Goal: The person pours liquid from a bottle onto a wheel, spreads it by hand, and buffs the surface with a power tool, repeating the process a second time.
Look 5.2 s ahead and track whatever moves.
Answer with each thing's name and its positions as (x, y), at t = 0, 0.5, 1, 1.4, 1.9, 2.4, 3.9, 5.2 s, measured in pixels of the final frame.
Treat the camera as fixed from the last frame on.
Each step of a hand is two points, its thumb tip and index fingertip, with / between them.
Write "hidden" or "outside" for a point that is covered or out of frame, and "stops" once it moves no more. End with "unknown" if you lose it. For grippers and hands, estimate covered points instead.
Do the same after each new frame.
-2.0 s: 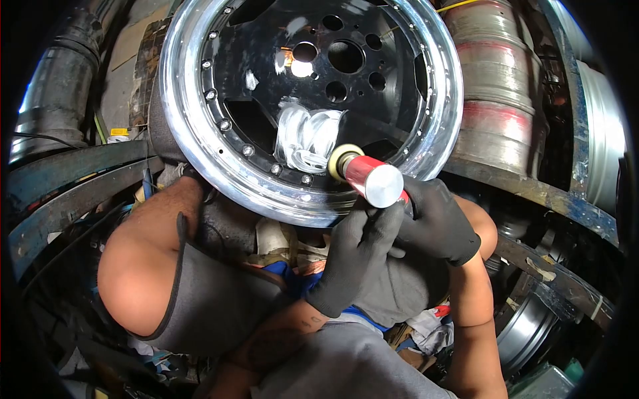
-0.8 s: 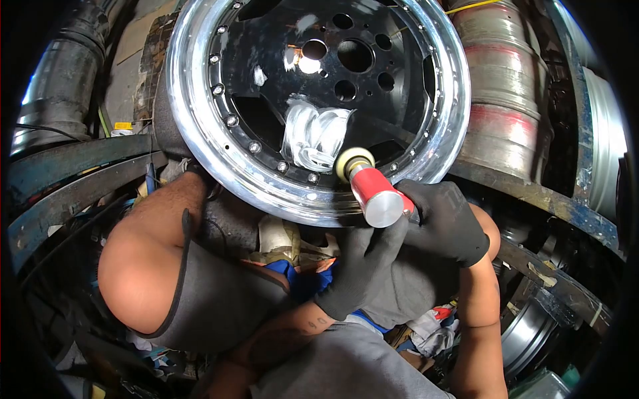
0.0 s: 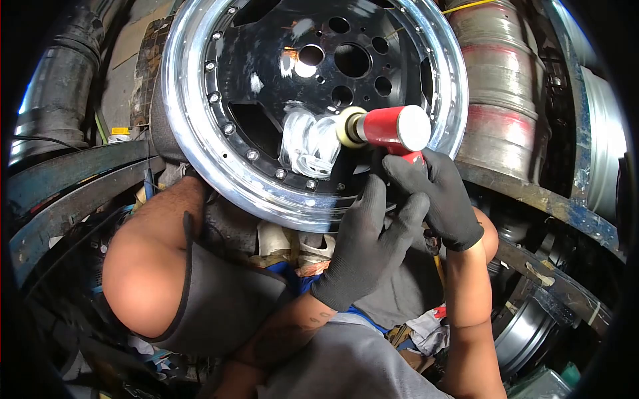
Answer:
red and silver handheld polisher: (389, 128) (379, 138) (373, 143) (375, 144) (374, 150) (375, 157) stops
left hand: (426, 199)/(404, 187) (422, 207)/(403, 191) (417, 212)/(401, 195) (415, 216)/(403, 200) (410, 222)/(400, 200) (410, 224)/(399, 199) (407, 222)/(402, 205) (403, 224)/(399, 213)
right hand: (388, 165)/(384, 160) (381, 175)/(380, 170) (377, 182)/(381, 173) (380, 186)/(383, 173) (375, 191)/(380, 178) (375, 197)/(381, 182) (375, 196)/(383, 177) (372, 197)/(383, 185)

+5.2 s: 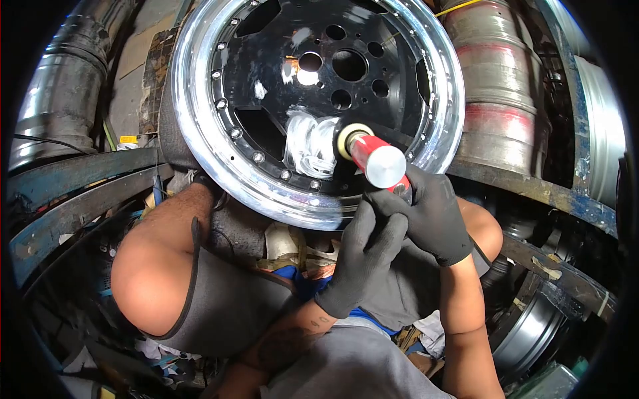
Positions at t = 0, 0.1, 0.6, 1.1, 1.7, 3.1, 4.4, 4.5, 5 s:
red and silver handheld polisher: (373, 157) (372, 162) (378, 161) (377, 166) (373, 165) (370, 170) (373, 163) stops
right hand: (372, 193)/(383, 182) (372, 198)/(384, 185) (379, 197)/(382, 186) (378, 201)/(384, 192) (376, 198)/(380, 185) (374, 207)/(382, 188) (375, 200)/(388, 188) (374, 203)/(386, 188) (377, 207)/(383, 190)

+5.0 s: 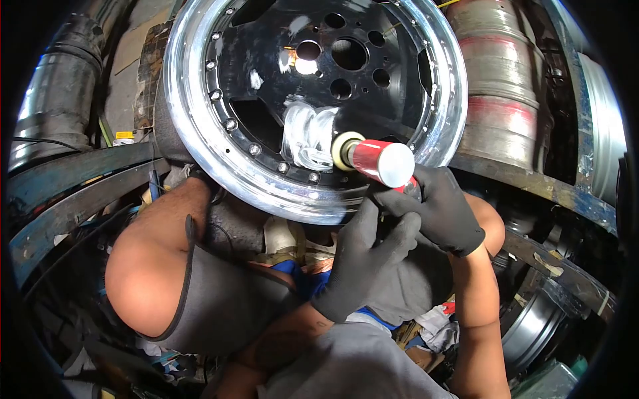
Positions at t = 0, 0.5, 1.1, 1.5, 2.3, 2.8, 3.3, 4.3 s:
red and silver handheld polisher: (376, 160) (372, 168) (365, 176) (364, 174) (361, 180) (359, 185) (354, 178) (359, 172)
left hand: (410, 221)/(408, 210) (406, 227)/(407, 215) (399, 230)/(401, 218) (399, 232)/(403, 219) (401, 232)/(404, 225) (398, 233)/(404, 220) (395, 226)/(398, 218) (399, 221)/(403, 210)
right hand: (379, 201)/(385, 183) (376, 209)/(380, 185) (370, 213)/(382, 190) (373, 214)/(384, 190) (372, 216)/(388, 197) (373, 219)/(378, 190) (367, 215)/(375, 189) (368, 209)/(377, 187)

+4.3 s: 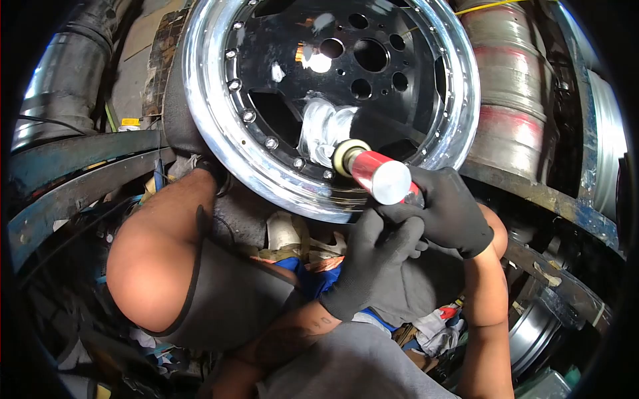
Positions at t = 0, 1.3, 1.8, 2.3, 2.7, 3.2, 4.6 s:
red and silver handheld polisher: (375, 173) (378, 174) (377, 162) (383, 157) (384, 152) (378, 157) (378, 162)
left hand: (413, 223)/(415, 212) (420, 222)/(416, 213) (414, 212)/(411, 201) (408, 200)/(409, 188) (400, 160)/(402, 170) (386, 161)/(401, 179) (389, 176)/(400, 181)
right hand: (384, 209)/(392, 189) (385, 210)/(393, 189) (382, 199)/(387, 179) (388, 196)/(393, 177) (391, 191)/(396, 172) (386, 193)/(395, 172) (390, 194)/(400, 176)

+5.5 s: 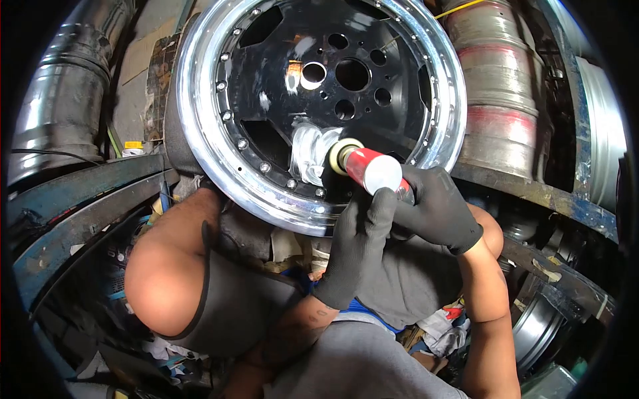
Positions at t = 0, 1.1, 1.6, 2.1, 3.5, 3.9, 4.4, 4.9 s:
red and silver handheld polisher: (368, 168) (370, 145) (373, 142) (378, 144) (356, 147) (355, 144) (355, 153) (352, 153)
left hand: (383, 186)/(391, 187) (382, 164)/(392, 164) (374, 159)/(399, 167) (380, 161)/(403, 164) (376, 176)/(390, 177) (373, 171)/(383, 172) (372, 176)/(381, 171) (371, 179)/(381, 176)
right hand: (376, 201)/(385, 183) (381, 178)/(394, 176) (378, 176)/(392, 165) (380, 175)/(396, 170) (366, 182)/(371, 170) stops

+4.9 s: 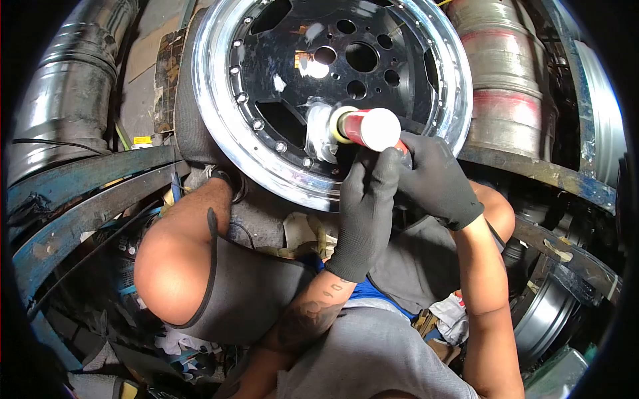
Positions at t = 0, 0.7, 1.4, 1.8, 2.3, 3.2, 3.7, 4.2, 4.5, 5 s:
red and silver handheld polisher: (366, 128) (370, 128) (366, 133) (368, 133) (361, 142) (362, 149) (362, 155) (360, 164) (359, 168) (358, 170)
left hand: (388, 147)/(395, 150) (389, 150)/(395, 150) (387, 155)/(393, 151) (387, 157)/(394, 153) (384, 163)/(391, 158) (400, 190)/(392, 172) (393, 191)/(392, 178) (387, 192)/(391, 178) (388, 196)/(393, 186) (388, 190)/(397, 185)
right hand: (380, 157)/(388, 145) (379, 158)/(387, 151) (381, 163)/(392, 159) (381, 162)/(394, 161) (376, 171)/(384, 163) (380, 180)/(387, 171) (375, 184)/(388, 177) (373, 193)/(384, 182) stops

